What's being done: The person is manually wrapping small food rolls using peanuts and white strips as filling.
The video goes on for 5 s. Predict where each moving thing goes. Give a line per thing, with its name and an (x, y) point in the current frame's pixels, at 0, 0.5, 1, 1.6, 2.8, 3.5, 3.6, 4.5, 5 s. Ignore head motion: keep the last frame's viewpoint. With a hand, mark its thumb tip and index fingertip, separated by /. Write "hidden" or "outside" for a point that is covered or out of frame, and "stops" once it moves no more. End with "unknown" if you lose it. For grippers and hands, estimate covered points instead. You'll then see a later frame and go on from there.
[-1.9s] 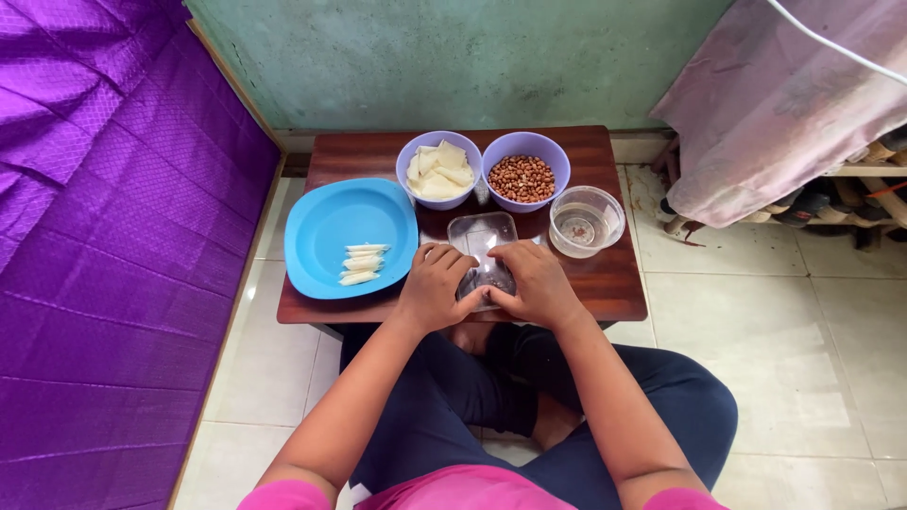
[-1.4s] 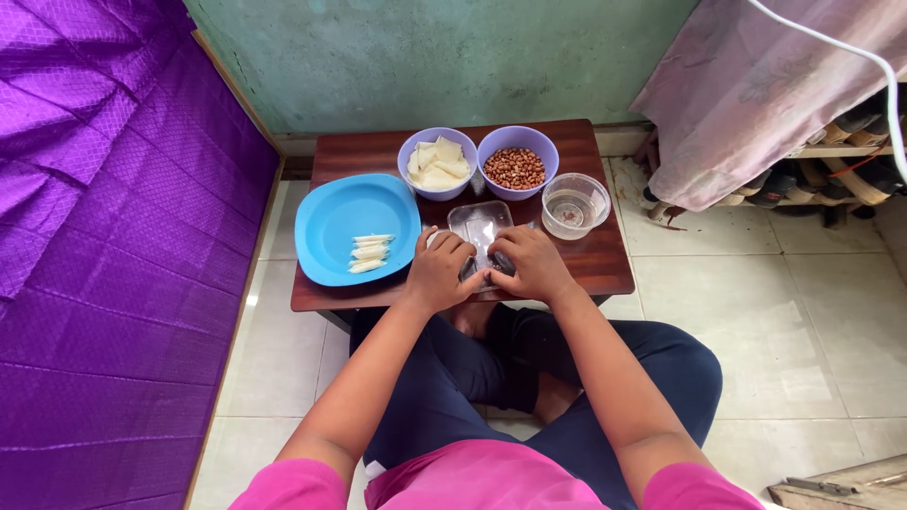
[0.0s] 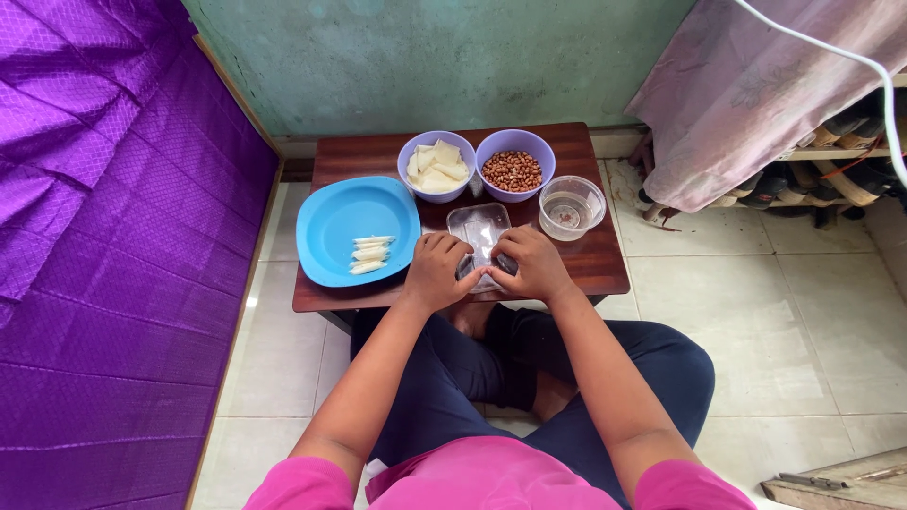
left hand: (485, 270)/(471, 253) (483, 273)/(471, 255) (483, 271)/(471, 255) (484, 271)/(471, 255) (484, 272)/(472, 258) (484, 272)/(472, 258) (484, 269)/(473, 257) (413, 185)/(425, 161) (430, 196)/(427, 184)
right hand: (488, 271)/(497, 258) (487, 271)/(494, 260) (487, 271)/(495, 258) (488, 271)/(494, 259) (490, 273)/(497, 261) (488, 272)/(495, 256) (488, 270)/(494, 253) (440, 181)/(442, 165) (435, 191)/(443, 187)

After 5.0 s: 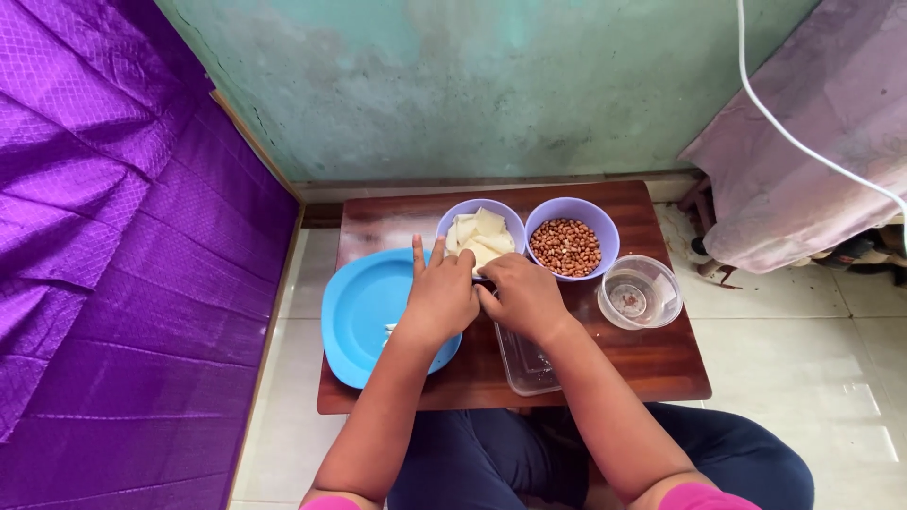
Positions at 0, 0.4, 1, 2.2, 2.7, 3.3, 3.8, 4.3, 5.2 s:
thin white wrapper sheet: hidden hidden (537, 342) hidden hidden (538, 350) (540, 356) (535, 354) (538, 362)
left hand: (470, 288)/(466, 272) (477, 301)/(485, 262) (542, 369)/(541, 329) (555, 379)/(543, 328) (548, 366)/(538, 351) (540, 361)/(537, 357) (546, 367)/(542, 366) (531, 362)/(532, 357) (533, 362)/(537, 356)
right hand: (478, 289)/(487, 279) (485, 284)/(483, 278) (554, 341)/(546, 332) (555, 356)/(542, 351) (555, 355)/(546, 348) (552, 352)/(546, 335) (545, 352)/(540, 335) (544, 362)/(544, 348) (546, 361)/(548, 357)

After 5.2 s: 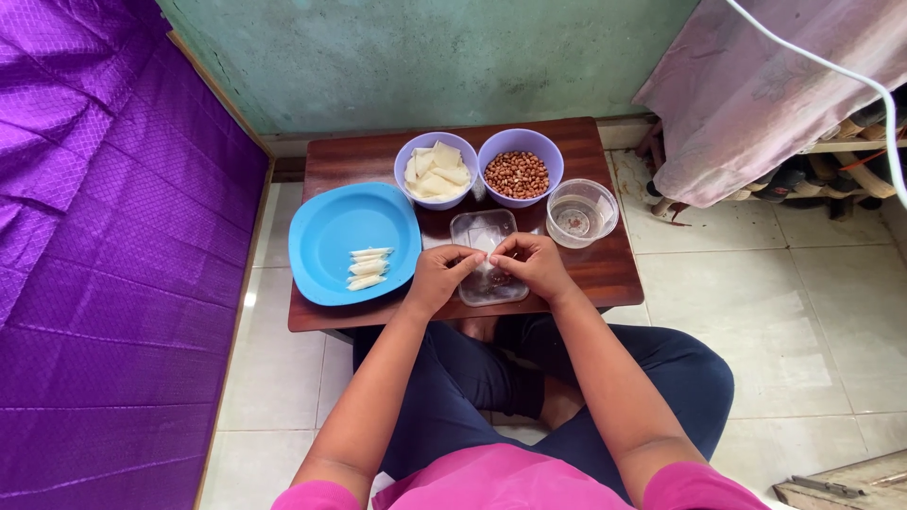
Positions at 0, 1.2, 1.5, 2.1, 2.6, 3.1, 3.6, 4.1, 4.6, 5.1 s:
right hand: (493, 263)/(494, 260) (490, 260)/(492, 249) (491, 259)/(492, 245) (492, 259)/(490, 240) (493, 257)/(492, 240) (489, 261)/(488, 240) (489, 261)/(489, 243) (490, 262)/(490, 253) stops

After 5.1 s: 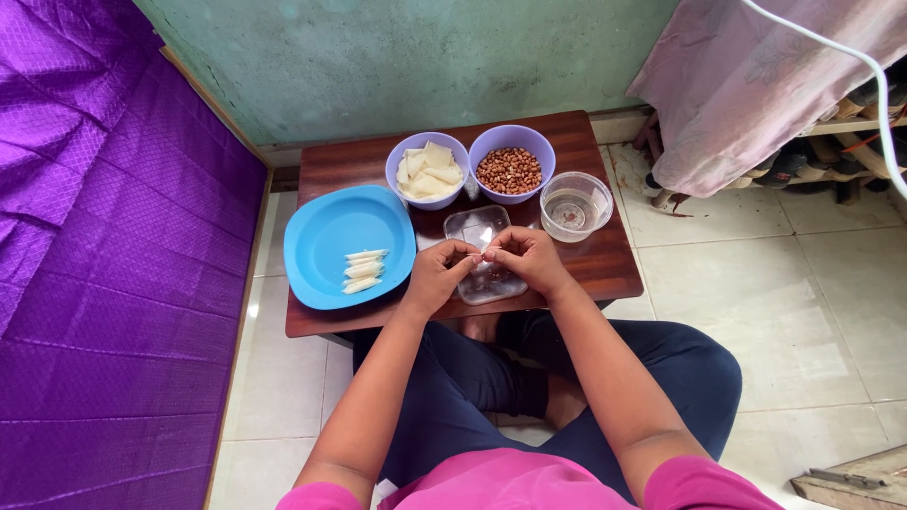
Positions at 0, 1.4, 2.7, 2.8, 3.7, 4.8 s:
right hand: (488, 255)/(490, 252) (491, 261)/(488, 250) (486, 258)/(485, 236) (486, 257)/(486, 237) (487, 258)/(488, 232) (494, 257)/(485, 239)

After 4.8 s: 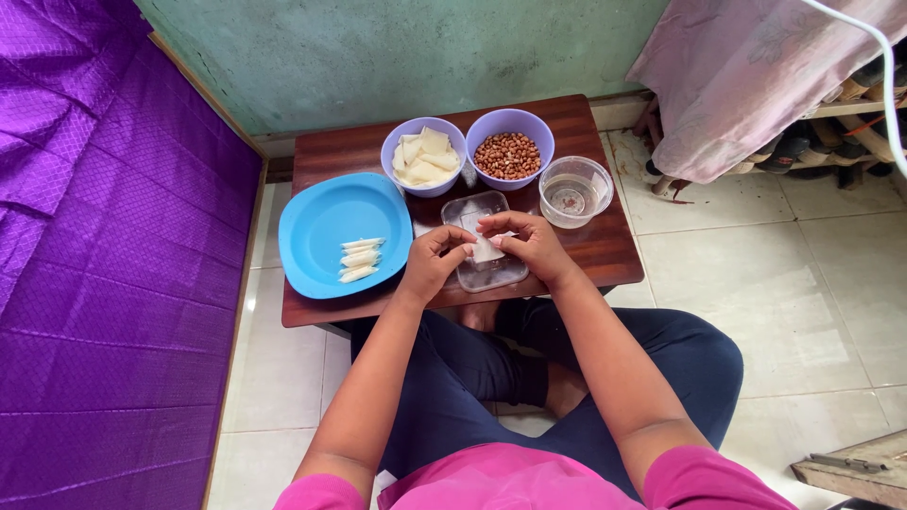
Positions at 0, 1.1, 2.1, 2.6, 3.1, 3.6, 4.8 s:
left hand: (470, 249)/(474, 243) (473, 249)/(467, 224) (477, 249)/(469, 234) (470, 248)/(472, 234) (466, 248)/(473, 232) (473, 252)/(479, 233) (488, 160)/(491, 163)
right hand: (493, 242)/(483, 225) (490, 245)/(484, 218) (494, 239)/(487, 229) (496, 248)/(486, 231) (479, 258)/(480, 240) (481, 259)/(484, 242) (513, 140)/(517, 152)

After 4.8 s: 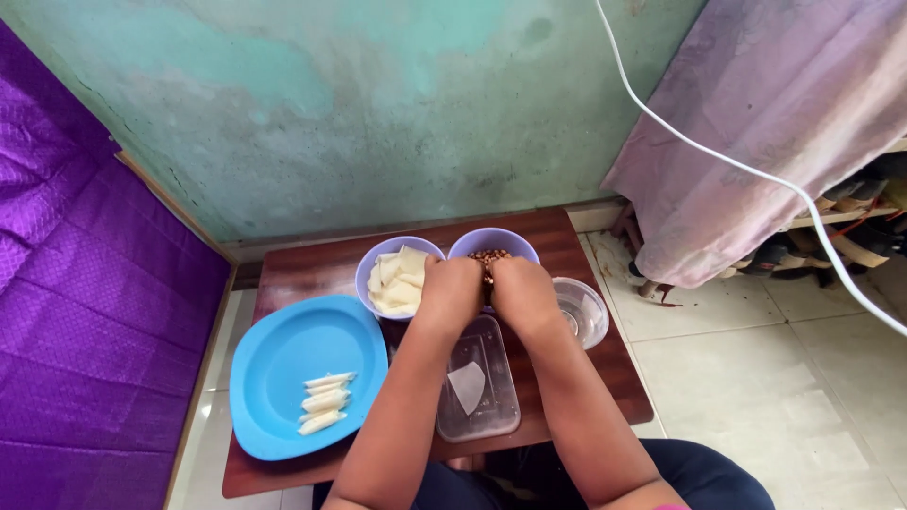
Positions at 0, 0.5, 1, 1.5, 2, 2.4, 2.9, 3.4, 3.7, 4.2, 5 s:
pinch of peanuts: hidden hidden hidden hidden hidden hidden hidden hidden hidden (488, 259) (556, 405)
left hand: (471, 289)/(475, 291) (476, 289)/(480, 291) (477, 288)/(483, 288) (479, 286)/(489, 279) (477, 285)/(487, 281) (479, 282)/(486, 277) (481, 282)/(484, 281) (482, 280)/(486, 273) (484, 274)/(489, 276) (494, 260)/(489, 253) (553, 407)/(551, 391)
right hand: (498, 275)/(502, 285) (502, 276)/(498, 285) (502, 276)/(490, 276) (504, 277)/(490, 273) (501, 280)/(490, 272) (501, 278)/(487, 266) (499, 279)/(485, 265) (501, 279)/(486, 261) (502, 276)/(486, 249) (489, 254)/(483, 250) (554, 402)/(554, 406)

